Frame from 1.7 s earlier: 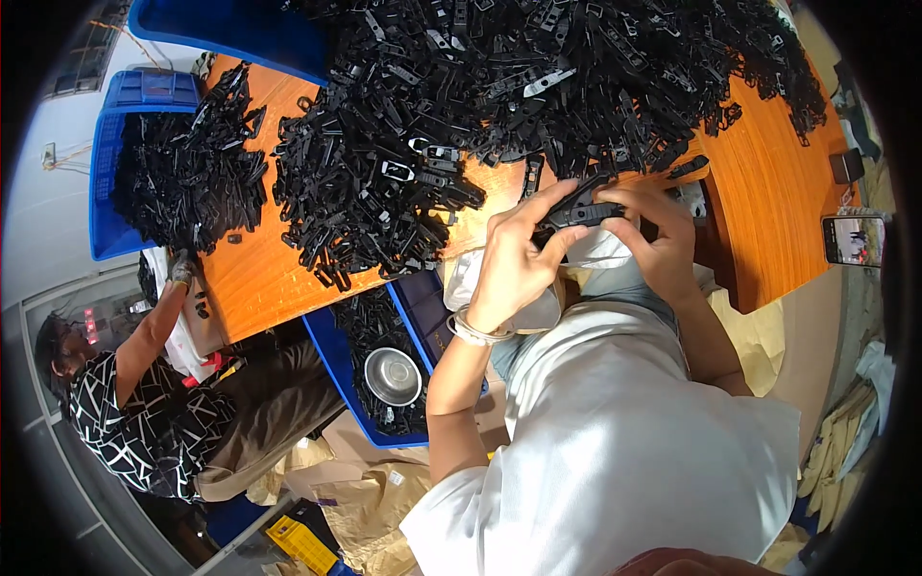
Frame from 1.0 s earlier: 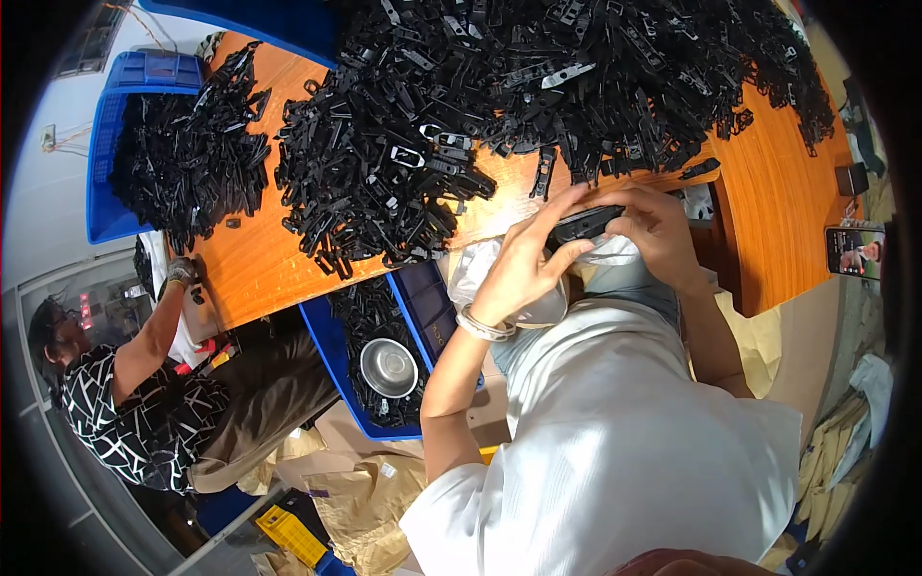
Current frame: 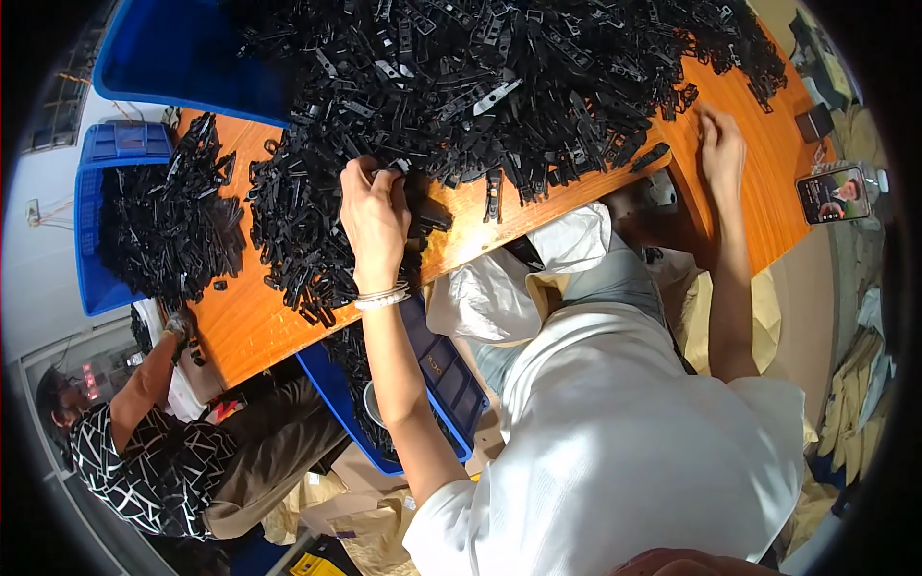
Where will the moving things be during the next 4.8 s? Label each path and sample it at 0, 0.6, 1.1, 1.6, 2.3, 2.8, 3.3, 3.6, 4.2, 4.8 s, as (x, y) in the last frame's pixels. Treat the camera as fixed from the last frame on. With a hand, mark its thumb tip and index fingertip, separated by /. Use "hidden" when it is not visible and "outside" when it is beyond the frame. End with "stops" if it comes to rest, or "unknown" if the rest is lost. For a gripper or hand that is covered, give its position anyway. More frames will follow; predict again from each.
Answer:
black plastic buckle frame: (386, 173) (448, 217) (542, 198) (552, 214) (719, 170) (670, 191) (643, 190) (621, 198) (594, 198) (648, 3)
small buckle insert: hidden (713, 121) (673, 130) hidden hidden hidden hidden hidden hidden hidden
black plastic lever strip: (650, 157) (650, 157) (650, 157) (650, 157) (660, 147) (647, 185) (632, 190) (609, 198) (585, 198) (645, 3)
left hand: (395, 181)/(393, 175) (481, 192)/(461, 187) (543, 216)/(527, 168) (559, 230)/(547, 192) (648, 170)/(644, 166) (642, 200)/(644, 177) (639, 212)/(646, 192) (632, 207)/(630, 212) (612, 209)/(607, 219) (578, 192)/(583, 184)
right hand: (706, 117)/(701, 105) (723, 114)/(720, 117) (680, 138)/(674, 126) (573, 236)/(566, 213) (736, 184)/(725, 174) (696, 187)/(684, 186) (666, 194)/(661, 196) (646, 209)/(646, 202) (625, 196)/(613, 181) (664, 2)/outside

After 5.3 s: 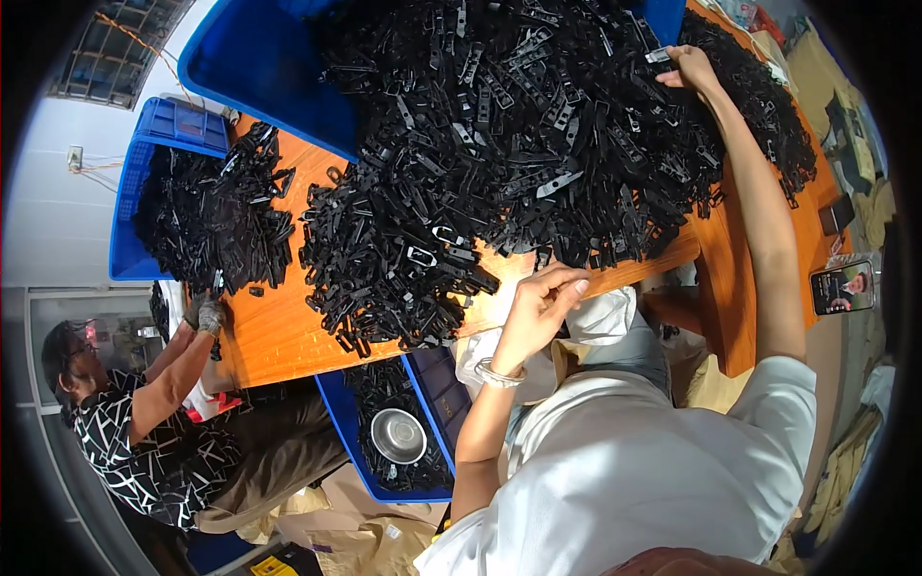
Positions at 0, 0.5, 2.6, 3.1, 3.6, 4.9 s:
black plastic buckle frame: hidden hidden hidden hidden (499, 266) (591, 316)
left hand: (586, 284)/(593, 276) (557, 232)/(558, 206) (498, 308)/(495, 295) (460, 265)/(460, 253) (514, 264)/(504, 258) (580, 308)/(600, 291)
right hand: (670, 43)/(670, 51) (630, 128)/(622, 118) (585, 313)/(573, 304) (597, 321)/(588, 316) (720, 219)/(727, 215) (616, 331)/(602, 323)

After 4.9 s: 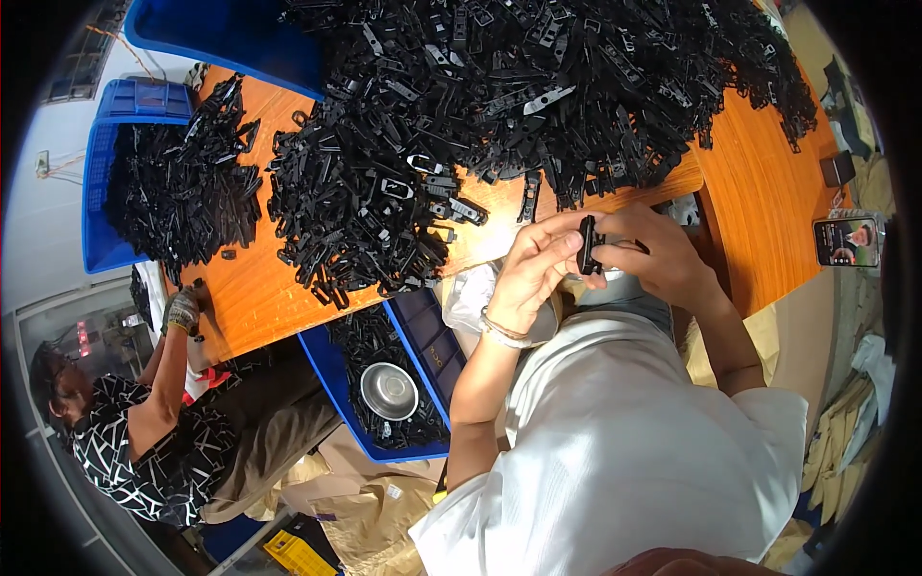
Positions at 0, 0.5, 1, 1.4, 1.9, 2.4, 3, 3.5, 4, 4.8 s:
black slotted lever strip: (529, 196) (530, 189) (557, 227) (567, 232) (561, 229) (561, 233) (551, 241) (554, 228) stops
black plastic buckle frame: (588, 245) (629, 217) (589, 226) (580, 230) (573, 229) (570, 233) (558, 240) (559, 227) stops
left hand: (575, 236)/(596, 218) (545, 209)/(537, 201) (562, 237)/(559, 235) (562, 239)/(571, 247) (570, 227)/(577, 235) (578, 239)/(577, 242) (521, 66)/(533, 61) (517, 69)/(531, 66) (527, 73)/(536, 71) (474, 69)/(471, 65)
right hand: (618, 262)/(602, 253) (644, 232)/(644, 220) (612, 221)/(606, 231) (604, 229)/(603, 234) (598, 243)/(601, 244) (591, 245)/(583, 227) (579, 241)/(572, 232) (577, 227)/(570, 219) stops

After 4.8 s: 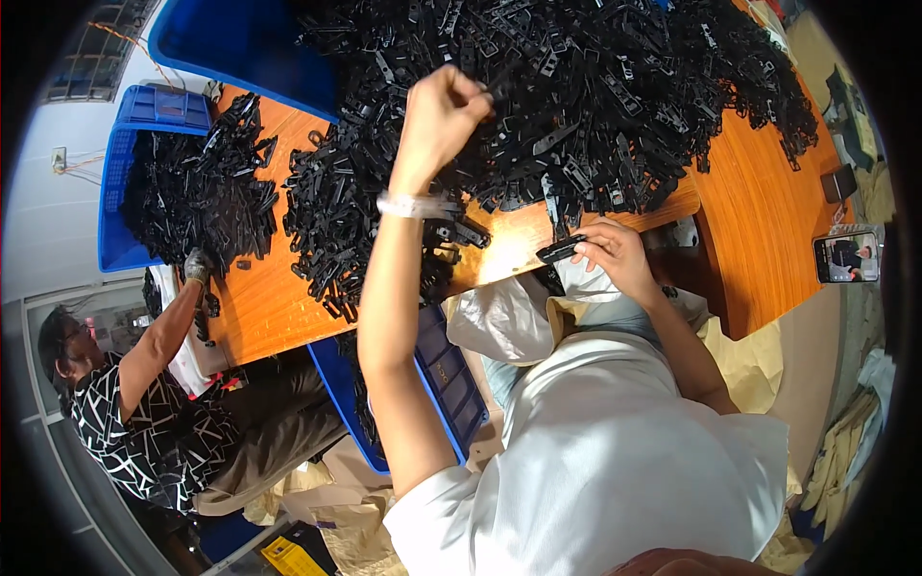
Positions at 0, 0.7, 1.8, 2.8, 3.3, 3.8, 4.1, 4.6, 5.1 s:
black slotted lever strip: (558, 249) (574, 296) (557, 286) hidden hidden hidden hidden hidden hidden
black plastic buckle frame: (563, 248) (578, 293) (561, 284) hidden hidden hidden hidden hidden hidden
black plastic buckle base: (487, 98) (552, 269) (549, 283) hidden hidden hidden hidden hidden hidden
black plastic buckle frame: hidden hidden hidden (408, 202) (550, 228) (555, 238) (607, 210) (614, 203) (583, 211)
left hand: (483, 97)/(480, 93) (549, 276)/(554, 253) (565, 303)/(559, 272) (424, 209)/(424, 199) (549, 248)/(531, 214) (560, 256)/(547, 226) (556, 191)/(542, 176) (527, 177)/(521, 164) (496, 227)/(493, 220)
right hand: (582, 247)/(575, 236) (600, 288)/(590, 275) (587, 283)/(577, 259) (608, 208)/(606, 196) (587, 220)/(583, 213) (581, 245)/(574, 237) (615, 221)/(612, 217) (625, 208)/(619, 207) (611, 202)/(596, 204)

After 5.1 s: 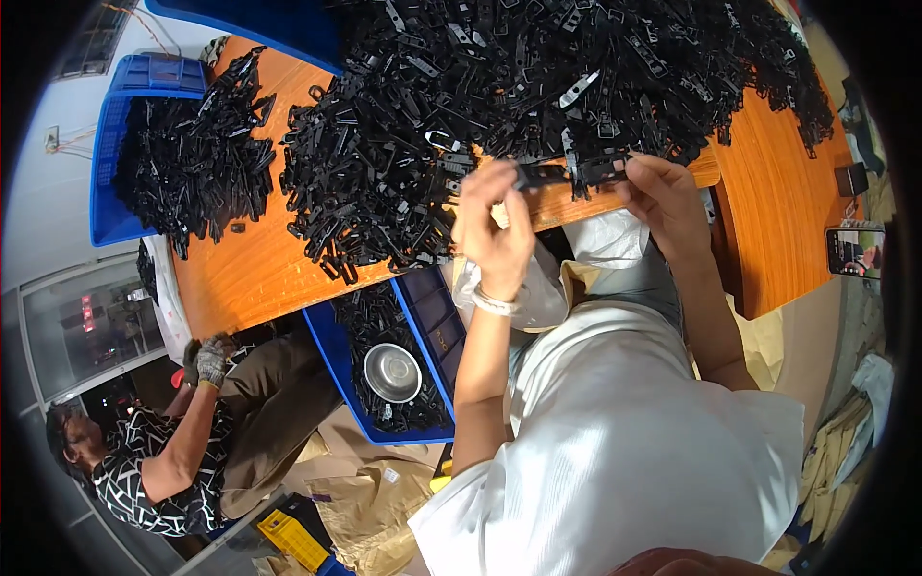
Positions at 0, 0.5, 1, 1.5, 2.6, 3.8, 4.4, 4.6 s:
black plastic buckle frame: (602, 170) (594, 197) (577, 197) (581, 199) (592, 212) (594, 223) (584, 189) (582, 211)
black plastic lever strip: (536, 176) (565, 210) (564, 198) (567, 199) (581, 213) (583, 224) (574, 193) (572, 214)
black plastic buckle base: hidden hidden hidden hidden hidden (430, 14) (557, 163) (559, 167)
left hand: (510, 182)/(508, 174) (549, 214)/(547, 217) (569, 213)/(569, 203) (583, 213)/(586, 204) (459, 4)/(451, 7) (447, 13)/(429, 16) (543, 185)/(546, 149) (549, 188)/(553, 161)
right hand: (633, 163)/(616, 164) (624, 180)/(610, 191) (607, 201)/(607, 209) (608, 218)/(595, 183) (617, 221)/(604, 201) (617, 233)/(607, 215) (612, 200)/(596, 176) (610, 216)/(597, 192)

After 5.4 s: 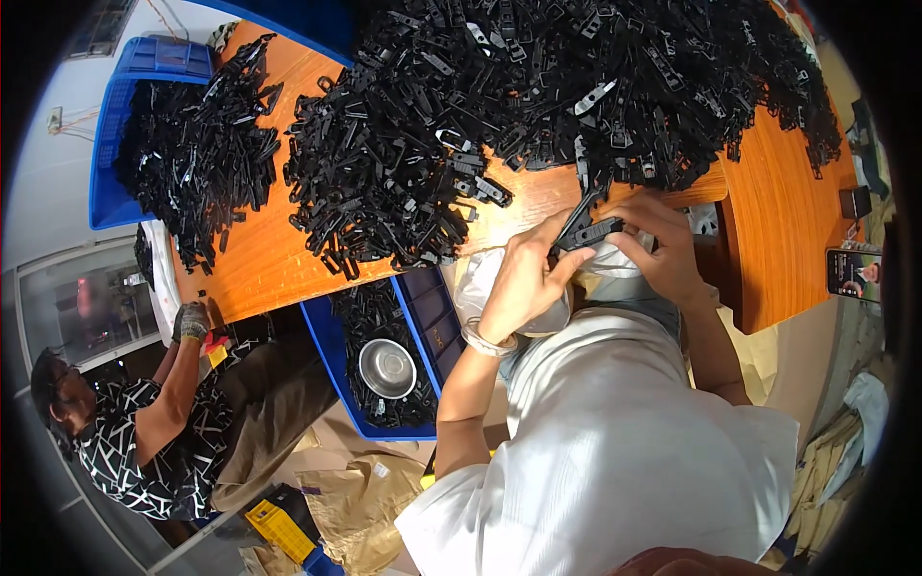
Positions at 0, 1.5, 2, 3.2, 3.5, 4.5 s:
black plastic buckle frame: hidden (459, 150) (577, 197) (646, 204) (645, 194) (647, 162)
small buckle insert: hidden (736, 157) (704, 170) hidden hidden hidden
left hand: (587, 254)/(577, 215) (472, 153)/(465, 158) (579, 215)/(576, 178) (536, 165)/(533, 158) (546, 113)/(545, 109) (574, 110)/(576, 99)
right hand: (619, 237)/(611, 213) (735, 158)/(743, 151) (717, 180)/(715, 159) (656, 223)/(648, 204) (665, 208)/(658, 195) (666, 174)/(660, 164)

